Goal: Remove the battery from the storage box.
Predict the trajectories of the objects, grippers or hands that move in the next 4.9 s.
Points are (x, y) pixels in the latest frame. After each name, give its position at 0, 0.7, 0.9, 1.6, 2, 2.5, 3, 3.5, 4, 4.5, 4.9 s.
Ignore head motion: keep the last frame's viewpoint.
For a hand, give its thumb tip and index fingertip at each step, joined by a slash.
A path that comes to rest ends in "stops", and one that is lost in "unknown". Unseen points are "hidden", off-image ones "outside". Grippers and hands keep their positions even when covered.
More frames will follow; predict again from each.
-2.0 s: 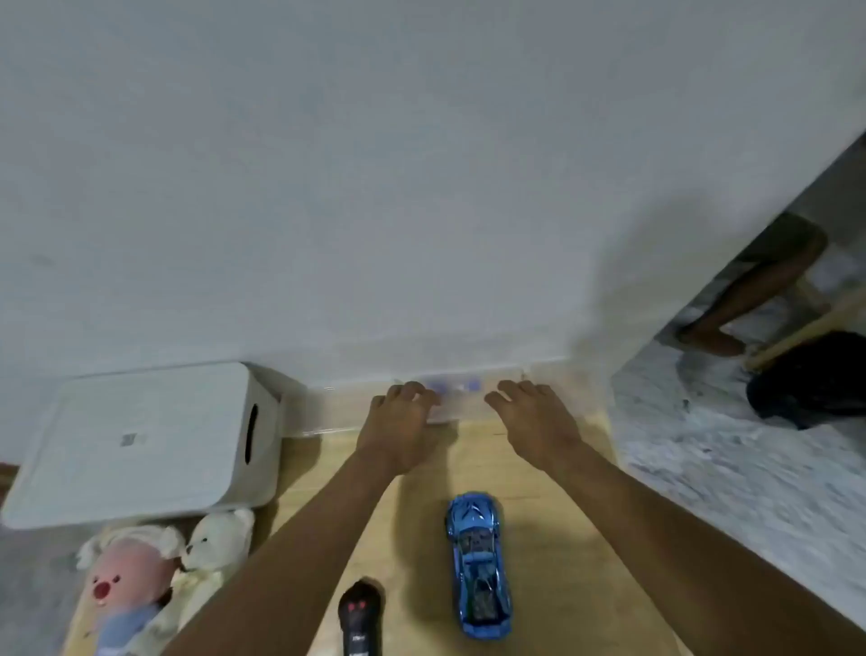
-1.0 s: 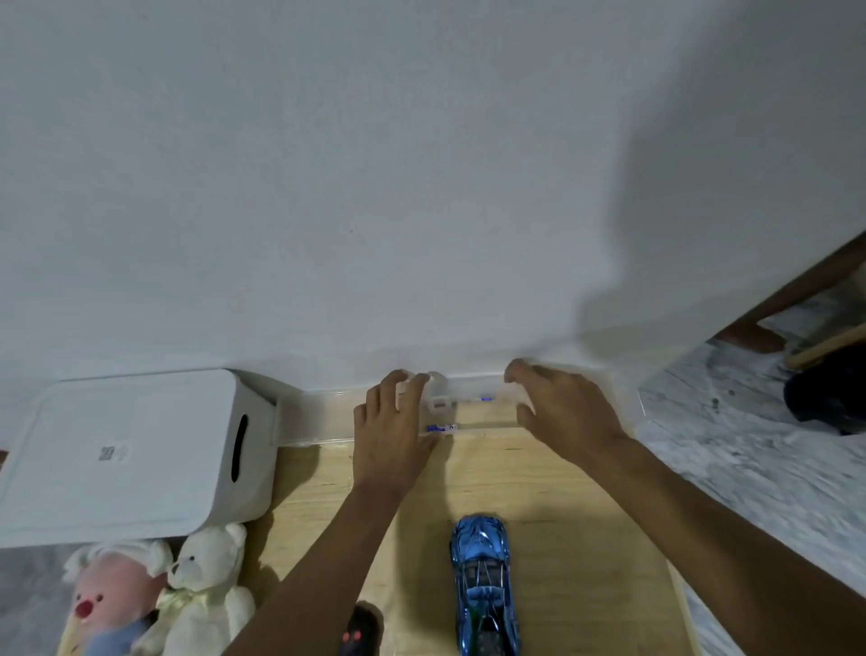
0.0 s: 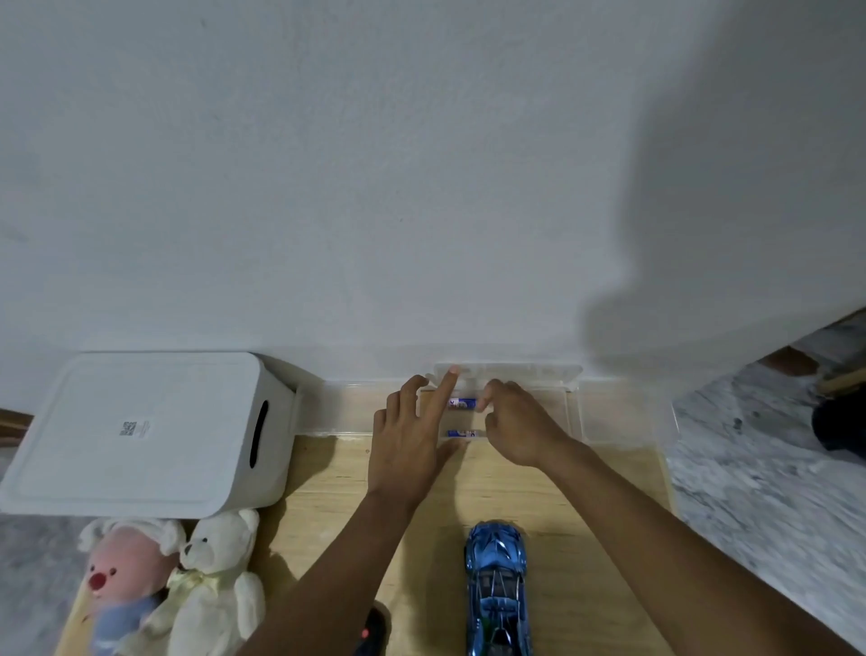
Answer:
bunch of new blue batteries: (465, 413) (473, 416) (481, 408) (470, 422) (504, 469) (496, 479) (493, 461) (492, 458) (501, 459) stops
left hand: (465, 442)/(444, 365) (464, 439)/(444, 368) (465, 441)/(444, 368) (462, 441)/(443, 368) (461, 445)/(442, 370) (458, 441)/(442, 371) (458, 441)/(443, 370) (459, 438)/(443, 369) (460, 438)/(443, 370) (450, 466)/(443, 426) (426, 456)/(418, 405)
right hand: (489, 417)/(477, 411) (473, 415)/(481, 398) (483, 410)/(485, 397) (472, 420)/(480, 408) (502, 468)/(512, 456) (501, 490)/(500, 475) (502, 482)/(499, 460) (515, 488)/(502, 465) (539, 445)/(541, 410) (555, 448)/(546, 428) (517, 433)/(513, 410)

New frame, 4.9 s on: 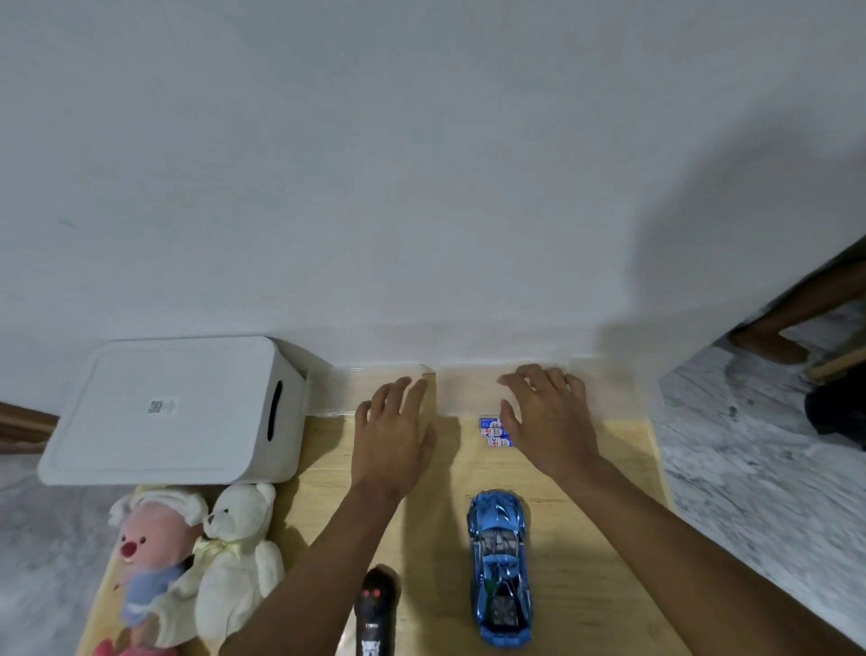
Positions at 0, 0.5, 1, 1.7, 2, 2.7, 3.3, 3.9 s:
small black screwdriver: hidden hidden hidden (371, 412) (371, 412) (374, 406) (392, 407) hidden
left hand: (429, 428)/(420, 382) (319, 415)/(337, 391) (323, 460)/(338, 422) (348, 419)/(343, 357) (347, 428)/(340, 354) (338, 428)/(342, 353) (355, 438)/(340, 379) (477, 556)/(481, 500)
right hand: (512, 404)/(508, 384) (429, 431)/(405, 401) (427, 444)/(407, 410) (392, 379)/(402, 377) (392, 376)/(393, 369) (394, 398)/(391, 403) (400, 402)/(399, 394) (516, 573)/(520, 545)

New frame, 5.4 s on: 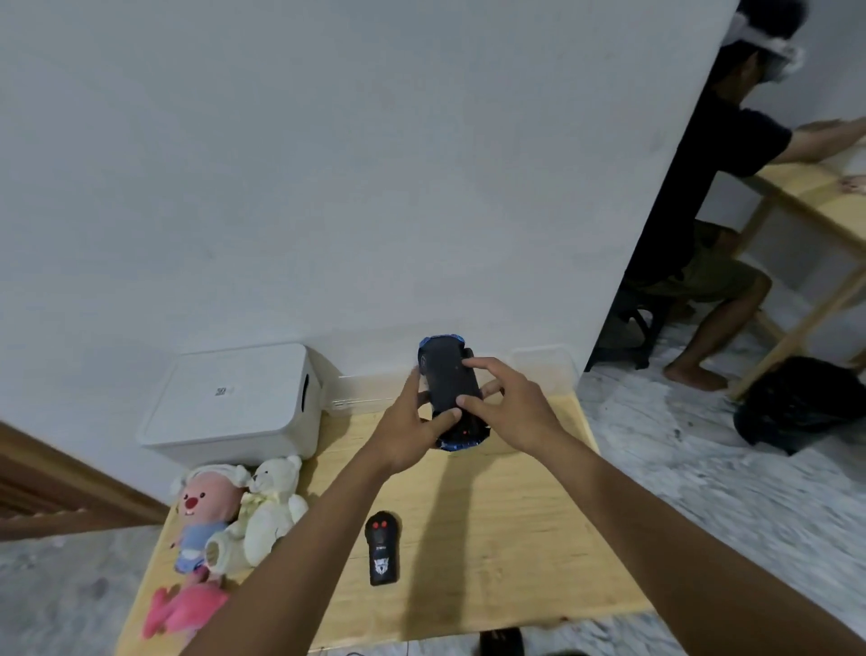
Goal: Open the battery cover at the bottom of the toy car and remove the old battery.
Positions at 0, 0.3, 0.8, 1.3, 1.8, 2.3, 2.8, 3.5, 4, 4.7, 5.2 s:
blue toy car: (452, 391) (443, 392) (425, 396) (415, 406) (418, 415) (421, 420) (420, 423) (421, 426) (424, 424) stops
small black screwdriver: hidden hidden hidden (422, 347) (417, 366) (408, 376) (407, 377) (412, 371) (414, 372) (414, 368) (416, 362)
black battery cover: (453, 391) (442, 393) (420, 395) (409, 406) (410, 416) (413, 420) (412, 423) (413, 423) (417, 420) (419, 415) (421, 413)
left hand: (458, 410)/(436, 360) (445, 409)/(429, 362) (424, 417)/(408, 376) (417, 431)/(394, 388) (420, 440)/(394, 398) (423, 444)/(398, 401) (422, 446)/(400, 403) (424, 445)/(402, 403) (426, 442)/(404, 401) (428, 436)/(406, 398) (430, 435)/(408, 397)
right hand: (460, 395)/(464, 361) (450, 401)/(456, 369) (478, 358)/(463, 362) (420, 350)/(431, 344) (416, 366)/(433, 362) (411, 376)/(423, 374) (416, 370)/(411, 364) (420, 368)/(411, 360) (416, 368)/(412, 362) (421, 365)/(420, 361) (423, 363)/(420, 357)

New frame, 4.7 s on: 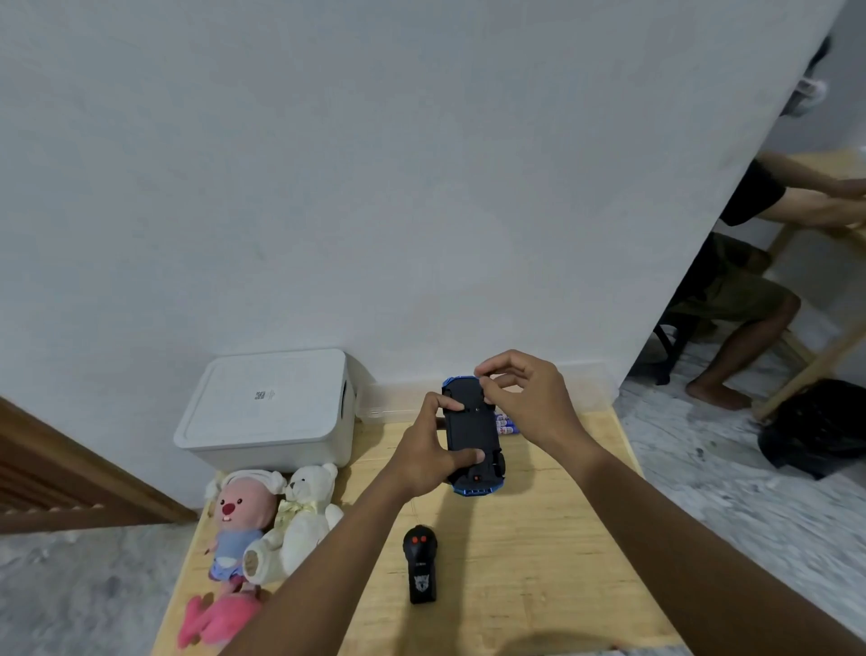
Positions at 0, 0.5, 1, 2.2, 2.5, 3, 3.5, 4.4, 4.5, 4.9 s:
blue toy car: (474, 436) (475, 432) (481, 430) (473, 462) (478, 466) (477, 476) (484, 484) (481, 487) stops
bunch of old blue batteries: hidden hidden hidden hidden hidden hidden (499, 484) (495, 484) (492, 485) (477, 490)
small black screwdriver: (483, 383) (483, 378) (490, 377) (518, 512) stops
black battery cover: (472, 430) (474, 427) (481, 423) (473, 457) (477, 460) (476, 468) (477, 475) (475, 477) (476, 480) (531, 481)
left hand: (483, 453)/(459, 411) (484, 451)/(460, 410) (489, 446)/(465, 407) (480, 480)/(458, 441) (487, 485)/(466, 442) (477, 510)/(468, 444) (483, 517)/(475, 449) (481, 518)/(470, 440) (480, 520)/(470, 443) (480, 525)/(465, 448)
right hand: (481, 379)/(480, 375) (482, 377)/(480, 371) (492, 378)/(485, 369) (495, 448)/(490, 429) (488, 464)/(487, 444) (485, 487)/(483, 447) (483, 492)/(481, 451) (474, 498)/(481, 461) (479, 493)/(484, 467) (544, 474)/(534, 462)

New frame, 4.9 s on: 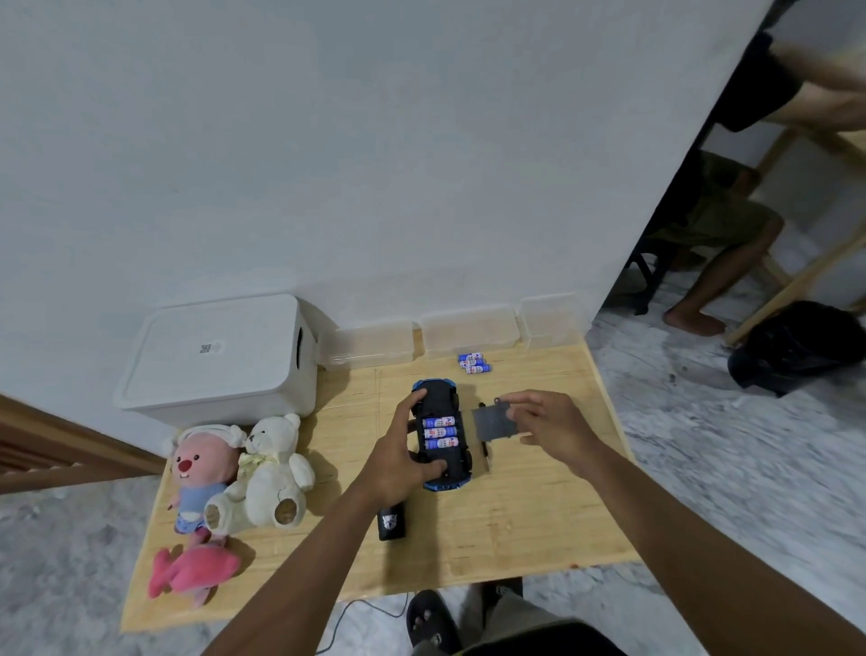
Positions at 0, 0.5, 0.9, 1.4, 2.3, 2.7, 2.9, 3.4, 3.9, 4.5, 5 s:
bunch of old blue batteries: (440, 433) (449, 443) (454, 432) (436, 444) (447, 446) (442, 447) (440, 446) (442, 454) (462, 443) stops
black battery cover: (494, 422) (539, 457) stops
left hand: (444, 467)/(427, 392) (450, 480)/(435, 408) (471, 483)/(441, 410) (457, 489)/(423, 412) (456, 491)/(428, 408) (454, 497)/(430, 413) (448, 493)/(423, 408) (445, 490)/(420, 406) (455, 486)/(428, 404) (455, 478)/(420, 399) (452, 479)/(419, 394)
right hand: (509, 413)/(499, 402) (538, 439)/(541, 429) (447, 428)/(464, 429) (441, 429)/(446, 425) (436, 445)/(458, 434) (428, 449)/(450, 436) (431, 444)/(435, 436) (473, 415)/(470, 437) (435, 445)/(462, 454) (430, 443)/(448, 447) (439, 425)/(467, 440)

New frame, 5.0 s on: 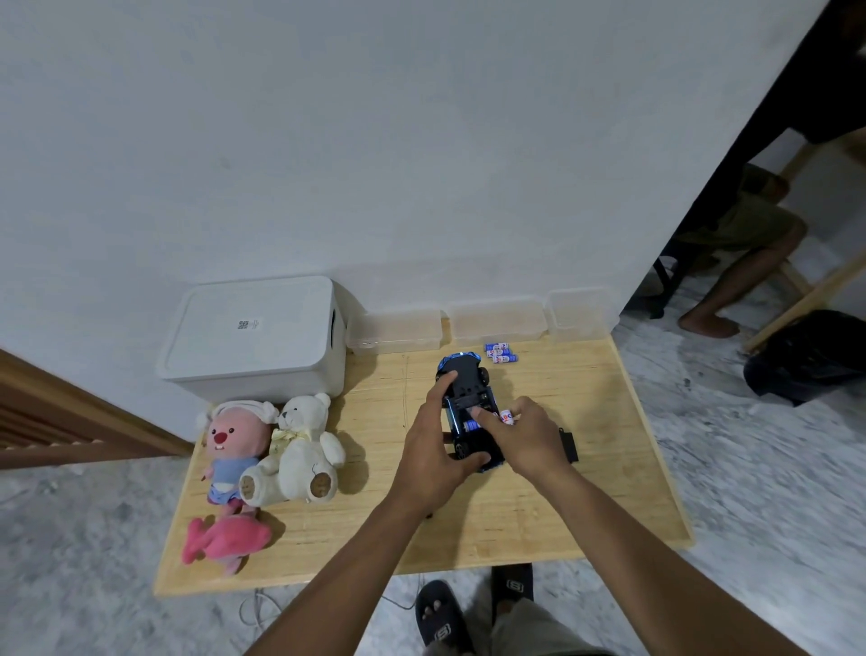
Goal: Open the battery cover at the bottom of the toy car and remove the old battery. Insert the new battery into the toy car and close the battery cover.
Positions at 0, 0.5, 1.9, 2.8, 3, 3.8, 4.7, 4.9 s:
bunch of old blue batteries: (498, 419) (510, 419) (555, 377) (617, 325) (618, 327) (626, 322) stops
small clear plastic lidded box: (580, 311) (580, 311) (580, 311) (589, 312) (589, 311) (592, 309) (593, 302) (597, 298)
left hand: (487, 458)/(457, 374) (491, 460)/(461, 375) (495, 400)/(455, 344) (574, 339)/(571, 298) (573, 335)/(570, 297) (578, 323)/(571, 302) (592, 315)/(577, 275) (594, 310)/(571, 269)
right hand: (474, 406)/(501, 422) (480, 409)/(501, 429) (541, 383)/(557, 397) (598, 328)/(612, 286) (597, 326)/(613, 285) (597, 326)/(624, 286) (598, 323)/(619, 294) (606, 318)/(617, 304)

